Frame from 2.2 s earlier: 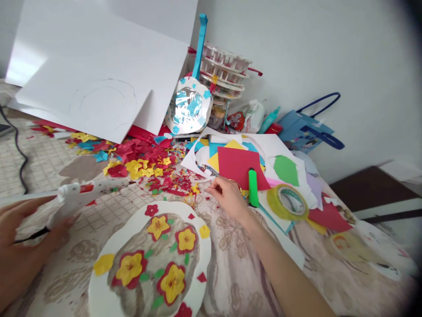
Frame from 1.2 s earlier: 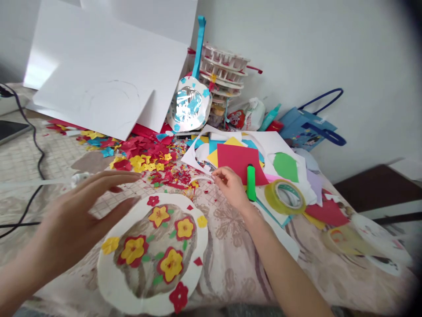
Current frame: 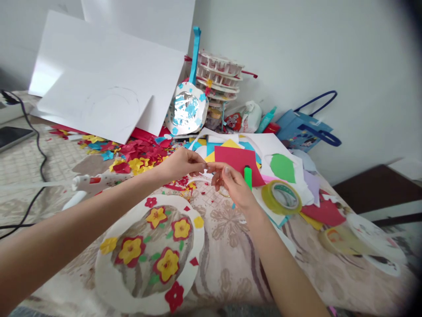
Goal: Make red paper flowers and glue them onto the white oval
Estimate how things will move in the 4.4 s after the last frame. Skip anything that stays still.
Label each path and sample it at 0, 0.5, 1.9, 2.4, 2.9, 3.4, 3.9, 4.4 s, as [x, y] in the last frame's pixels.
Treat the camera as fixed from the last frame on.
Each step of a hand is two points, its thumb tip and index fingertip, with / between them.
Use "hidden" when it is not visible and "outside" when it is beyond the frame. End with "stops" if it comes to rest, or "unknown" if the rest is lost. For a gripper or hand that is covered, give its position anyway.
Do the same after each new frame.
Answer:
left hand: [206, 167]/[207, 171] [198, 174]/[195, 174] [167, 170]/[168, 168] [168, 180]/[166, 186] [171, 192]/[175, 196] [175, 210]/[177, 218] [174, 213]/[180, 225] [166, 188]/[167, 191]
right hand: [224, 167]/[209, 166] [238, 162]/[239, 171] [191, 179]/[192, 184] [208, 182]/[207, 185] [203, 173]/[204, 175] [191, 166]/[191, 161] [196, 162]/[195, 163] [203, 182]/[201, 185]

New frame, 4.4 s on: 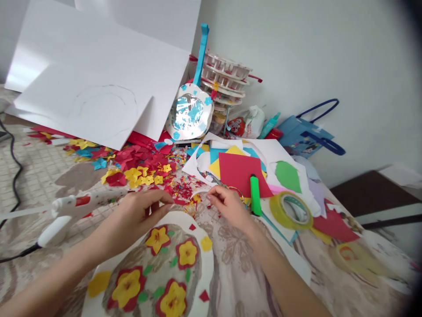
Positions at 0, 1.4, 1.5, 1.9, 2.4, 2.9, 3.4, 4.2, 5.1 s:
gold-handled scissors: [221, 184] [221, 184] [221, 184] [221, 184] [229, 192] [229, 187] [234, 184] hidden [239, 191]
left hand: [172, 208]/[172, 210] [170, 207]/[170, 210] [167, 204]/[167, 206] [151, 188]/[152, 187] [158, 194]/[159, 194] [159, 197]/[161, 193] [162, 197]/[163, 194] [164, 199]/[166, 195] [165, 199]/[167, 195]
right hand: [210, 196]/[208, 200] [212, 194]/[206, 193] [217, 191]/[211, 188] [228, 185]/[231, 192] [236, 190]/[234, 182] [241, 195]/[234, 185] [243, 193]/[237, 183] [229, 183]/[223, 170] [209, 198]/[206, 198]

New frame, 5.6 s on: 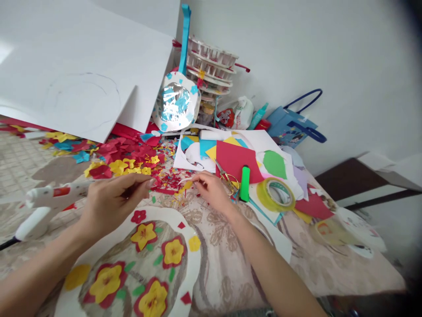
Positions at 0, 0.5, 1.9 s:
left hand: [148, 185]/[149, 183] [127, 164]/[131, 164] [105, 200]/[114, 192]
right hand: [197, 183]/[191, 183] [200, 181]/[198, 180] [156, 171]/[140, 169]

